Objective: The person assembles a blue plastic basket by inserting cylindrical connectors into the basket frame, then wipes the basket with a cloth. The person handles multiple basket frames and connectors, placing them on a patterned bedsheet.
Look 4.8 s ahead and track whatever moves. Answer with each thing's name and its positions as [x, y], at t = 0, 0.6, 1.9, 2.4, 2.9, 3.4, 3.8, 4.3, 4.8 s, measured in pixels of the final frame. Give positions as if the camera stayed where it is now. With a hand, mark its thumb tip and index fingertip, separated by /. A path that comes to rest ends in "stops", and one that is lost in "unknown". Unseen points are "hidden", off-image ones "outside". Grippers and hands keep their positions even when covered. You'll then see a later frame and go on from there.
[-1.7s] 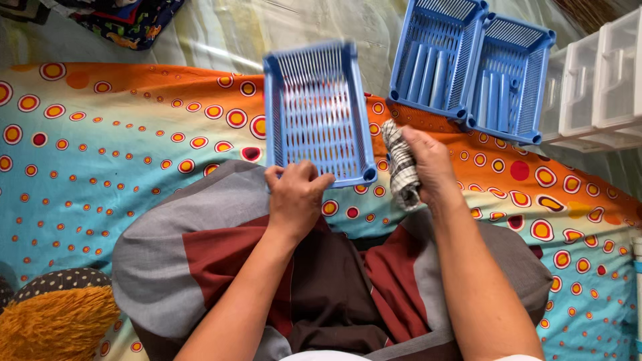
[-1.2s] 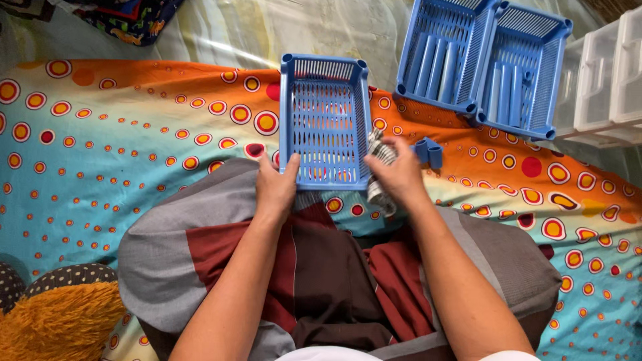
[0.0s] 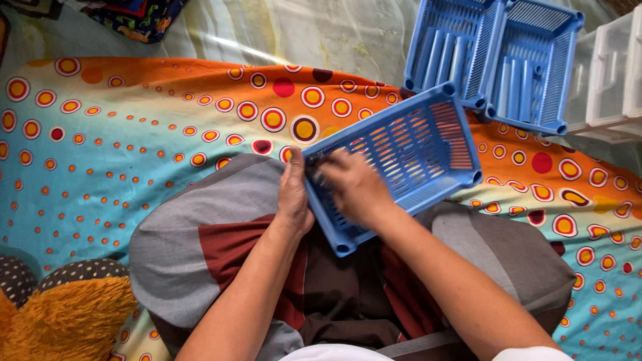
blue plastic basket: [391, 165] [392, 160] [356, 141] [353, 134] [346, 117] [343, 52] [350, 48] [357, 47] [357, 51]
black and white checkered cloth: [319, 170] [332, 202] [363, 182] [356, 175] [405, 135] [387, 161] [380, 169] stops
bunch of short blue connectors: [440, 153] [440, 153] [440, 153] [440, 153] [440, 153] [440, 153] [425, 146] [420, 147] [418, 128]
left hand: [290, 151]/[315, 145] [280, 144]/[311, 144] [262, 153]/[287, 142] [254, 150]/[283, 140] [287, 150]/[286, 145] [312, 88]/[307, 91] [330, 51]/[317, 60] [336, 64]/[314, 71] [340, 109]/[337, 112]
right hand: [333, 189]/[319, 169] [351, 217]/[327, 216] [366, 190]/[376, 181] [373, 189]/[364, 177] [396, 128]/[407, 114] [384, 149]/[402, 138] [430, 151]/[441, 126] [407, 161]/[418, 140] [413, 131]/[424, 121]

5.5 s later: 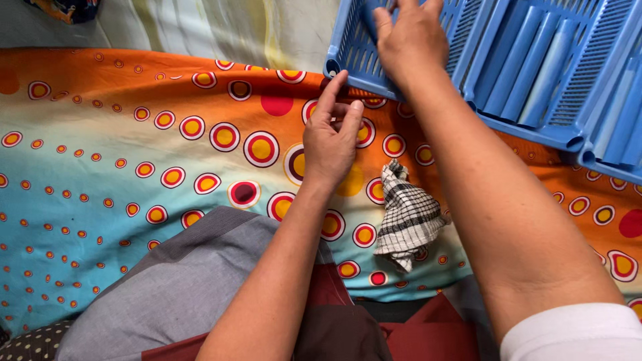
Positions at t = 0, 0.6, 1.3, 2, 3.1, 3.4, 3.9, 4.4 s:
blue plastic basket: [376, 40] [376, 40] [376, 40] [376, 40] [325, 66] [312, 74] [319, 91] [318, 96]
blue plastic basket with long tubes: [537, 60] [537, 60] [537, 60] [537, 60] [454, 97] [439, 104] [435, 122] [443, 123]
blue plastic basket with long tubes: [620, 110] [620, 110] [620, 110] outside [566, 132] [557, 138] [552, 153] [562, 152]
black and white checkered cloth: [407, 216] [407, 216] [407, 216] [407, 216] [407, 216] [407, 216] [407, 216] [397, 224]
bunch of short blue connectors: [375, 16] [386, 35] [299, 119] stops
left hand: [361, 105]/[345, 72] [360, 107]/[347, 71] [353, 102]/[346, 70] [404, 179]/[406, 158] [329, 171]/[345, 137] [340, 169]/[362, 149] [338, 181]/[358, 144] [381, 250]/[392, 205]
right hand: [378, 15]/[397, 7] [389, 38]/[406, 15] [411, 46]/[427, 25] [541, 158]/[558, 151] [465, 197]/[486, 168] [457, 200]/[449, 176] [452, 213]/[451, 181] [411, 257]/[416, 233]

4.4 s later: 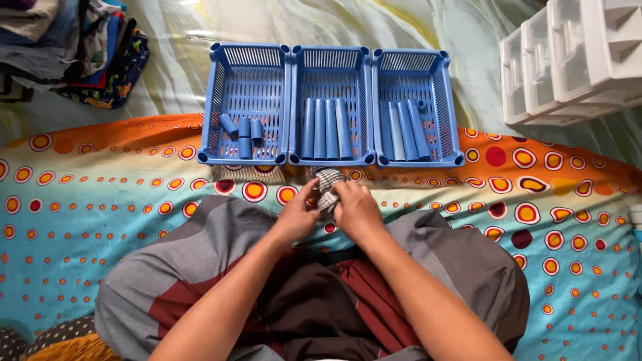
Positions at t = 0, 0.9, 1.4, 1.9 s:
black and white checkered cloth: [327, 189] [322, 211] [313, 208] [308, 196]
left hand: [320, 211]/[322, 177] [252, 148]/[241, 145] [248, 146]/[227, 134] [290, 194]/[297, 180]
right hand: [337, 206]/[335, 187] [327, 218]/[326, 197] [310, 221]/[312, 203] [295, 210]/[293, 186]

